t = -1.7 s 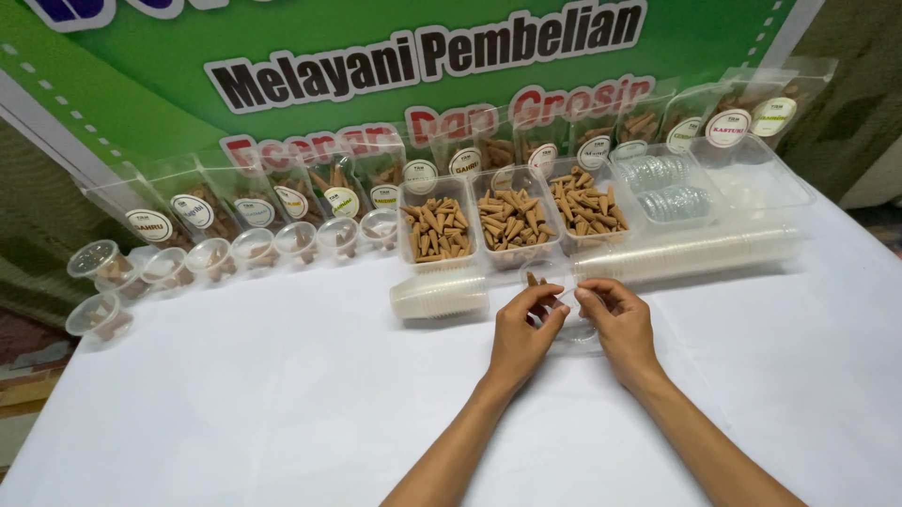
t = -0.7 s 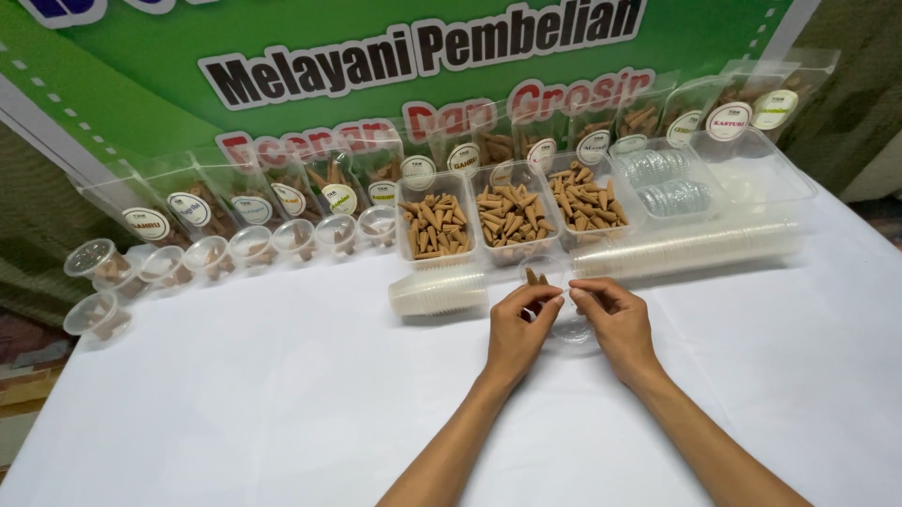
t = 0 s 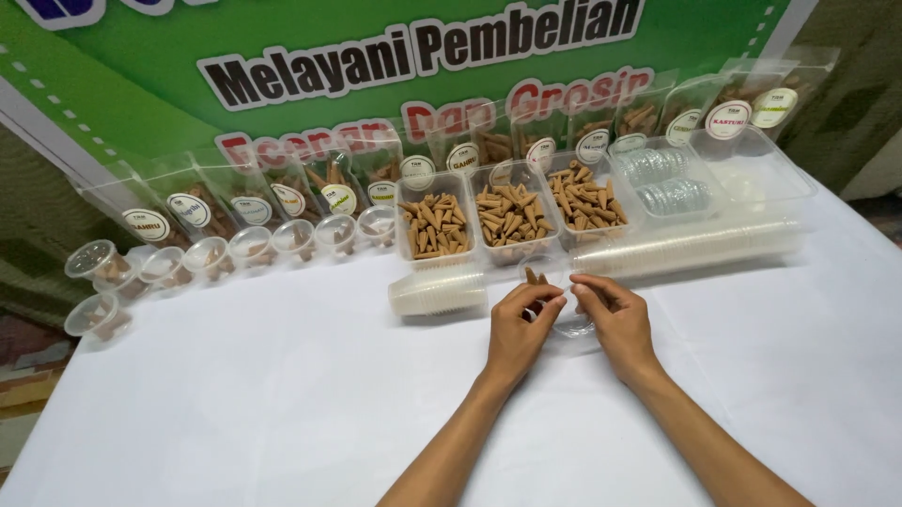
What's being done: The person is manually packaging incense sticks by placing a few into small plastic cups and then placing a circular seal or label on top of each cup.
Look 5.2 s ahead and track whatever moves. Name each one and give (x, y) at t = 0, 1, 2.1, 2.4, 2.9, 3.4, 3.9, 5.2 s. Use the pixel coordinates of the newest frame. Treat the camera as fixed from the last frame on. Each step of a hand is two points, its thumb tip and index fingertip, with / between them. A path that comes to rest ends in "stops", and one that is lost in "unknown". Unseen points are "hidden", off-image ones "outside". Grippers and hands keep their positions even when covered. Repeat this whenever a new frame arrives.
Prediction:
left hand: (564, 296)/(563, 292) (571, 306)/(573, 287) (562, 298)/(565, 289) (559, 295)/(557, 287) (572, 304)/(565, 288) (568, 300)/(564, 294) (561, 296)/(560, 292) (545, 302)/(540, 291)
right hand: (579, 290)/(573, 277) (580, 289)/(576, 279) (576, 288)/(572, 279) (576, 288)/(577, 280) (578, 288)/(573, 280) (573, 291)/(572, 281) (573, 292)/(572, 280) (622, 272)/(620, 258)

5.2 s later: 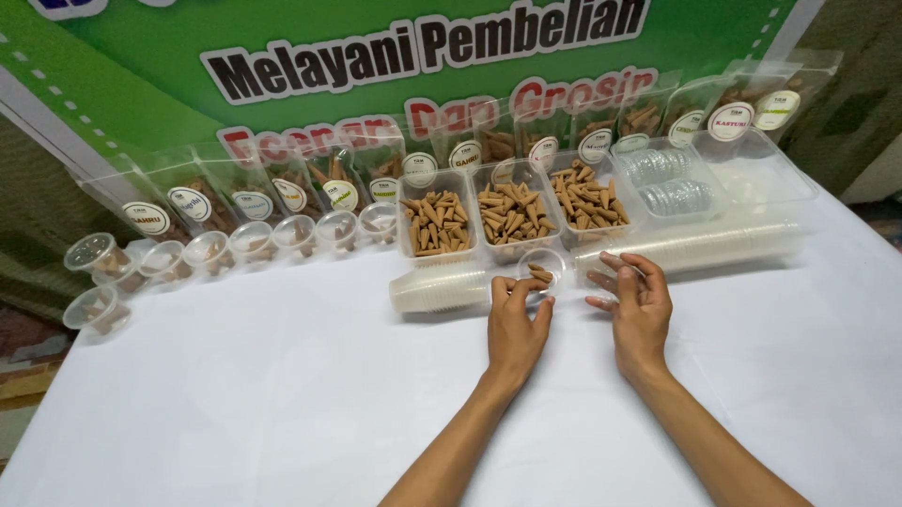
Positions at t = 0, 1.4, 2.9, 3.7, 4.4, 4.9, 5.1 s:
clear plastic cup with incense cones: (541, 272) (539, 292) (553, 296) (553, 301) stops
left hand: (547, 300)/(542, 289) (555, 305)/(537, 266) (551, 297)/(540, 268) (549, 300)/(545, 270) (545, 293)/(548, 278) (553, 297)/(555, 272) (543, 288)/(541, 278)
right hand: (625, 271)/(623, 257) (554, 303)/(542, 274) (548, 313)/(563, 272) (545, 322)/(557, 271) (539, 326)/(549, 279) (541, 325)/(554, 277) (552, 307)/(557, 282)

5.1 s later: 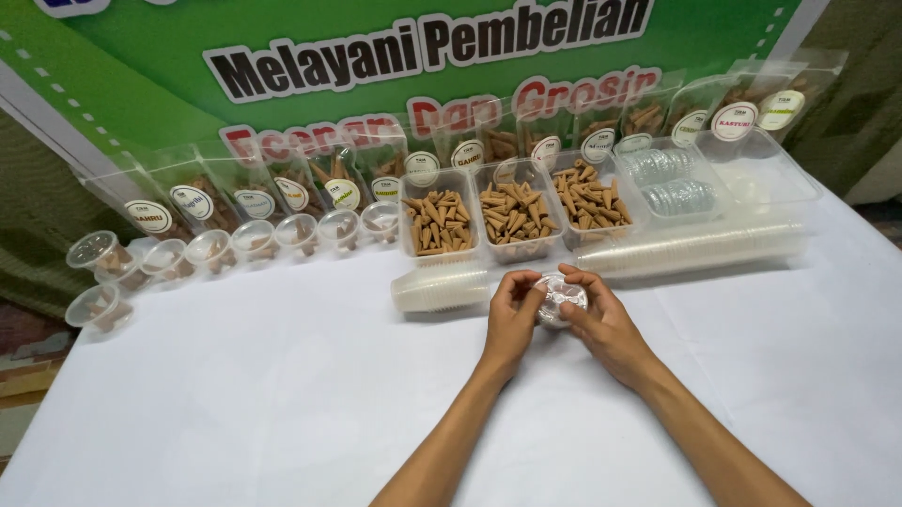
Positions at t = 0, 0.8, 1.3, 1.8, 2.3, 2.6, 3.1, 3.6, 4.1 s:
right hand: (555, 305)/(560, 280) (541, 321)/(555, 284) (539, 325)/(549, 290) (537, 331)/(549, 288) (543, 320)/(558, 293) (539, 332)/(550, 290) (541, 321)/(558, 290) (539, 330)/(557, 296) (537, 329)/(553, 287)

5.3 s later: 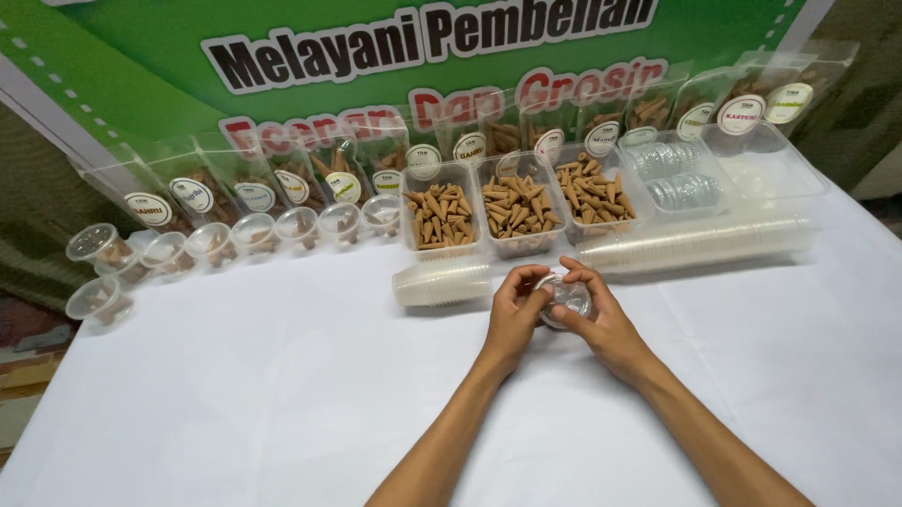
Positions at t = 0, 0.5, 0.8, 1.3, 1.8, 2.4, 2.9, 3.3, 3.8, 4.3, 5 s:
left hand: (551, 289)/(552, 269) (551, 284)/(557, 285) (553, 292)/(565, 289) (549, 284)/(555, 277) (555, 295)/(566, 274) (550, 279)/(557, 274) (555, 288)/(547, 269) (560, 285)/(566, 274) (558, 286)/(552, 271) (565, 294)/(570, 275) (563, 286)/(561, 276)
right hand: (545, 311)/(559, 283) (542, 321)/(558, 290) (542, 325)/(553, 284) (544, 314)/(560, 291) (542, 325)/(555, 288) (544, 324)/(561, 290) (548, 311)/(565, 282) (545, 328)/(555, 281) (559, 300)/(567, 278) (545, 331)/(558, 280) (556, 310)/(567, 282)

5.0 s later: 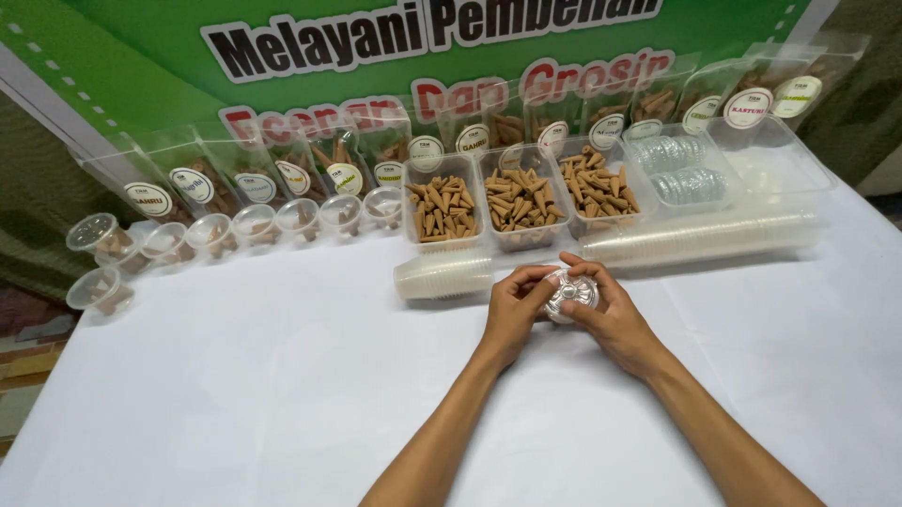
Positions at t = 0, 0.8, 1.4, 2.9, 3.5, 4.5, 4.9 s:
clear plastic cup with incense cones: (568, 297) (494, 307) (196, 262) (145, 228) (143, 226) (139, 234) (139, 234)
round silver foil seal: (571, 293) (496, 304) (187, 252) (137, 221) (135, 219) (132, 226) (132, 226)
left hand: (563, 279)/(561, 269) (486, 282)/(492, 271) (135, 272)/(144, 261) (121, 261)/(126, 246) (121, 258)/(129, 244) (155, 258)/(180, 264) (209, 287)/(224, 292)
right hand: (556, 303)/(567, 275) (477, 334)/(496, 282) (187, 284)/(218, 254) (158, 276)/(157, 238) (150, 278)/(147, 243) (163, 270)/(152, 268) (205, 321)/(194, 299)

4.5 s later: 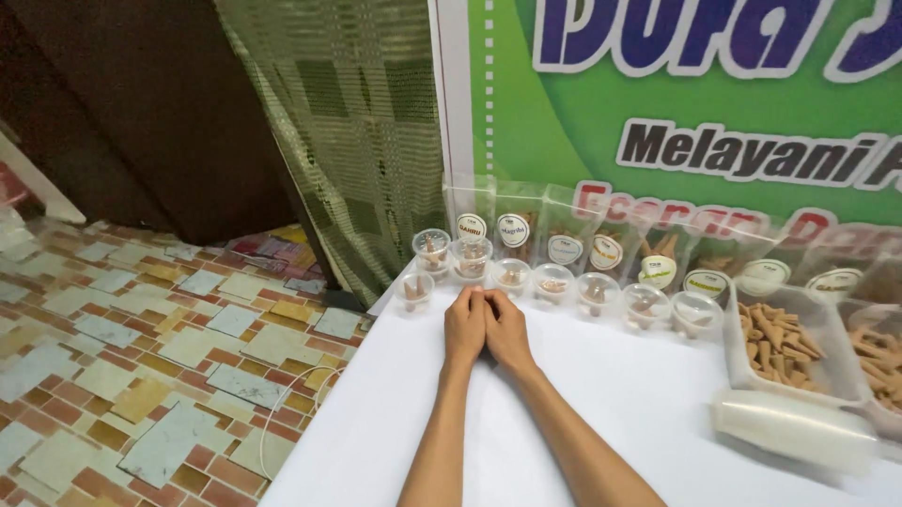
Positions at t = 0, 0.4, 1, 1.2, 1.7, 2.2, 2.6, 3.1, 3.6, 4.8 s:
left hand: (477, 289)/(487, 299) (530, 338)/(522, 341) outside outside outside outside outside outside outside outside
right hand: (483, 302)/(473, 297) (526, 371)/(519, 345) outside outside outside outside outside outside outside outside/(885, 381)

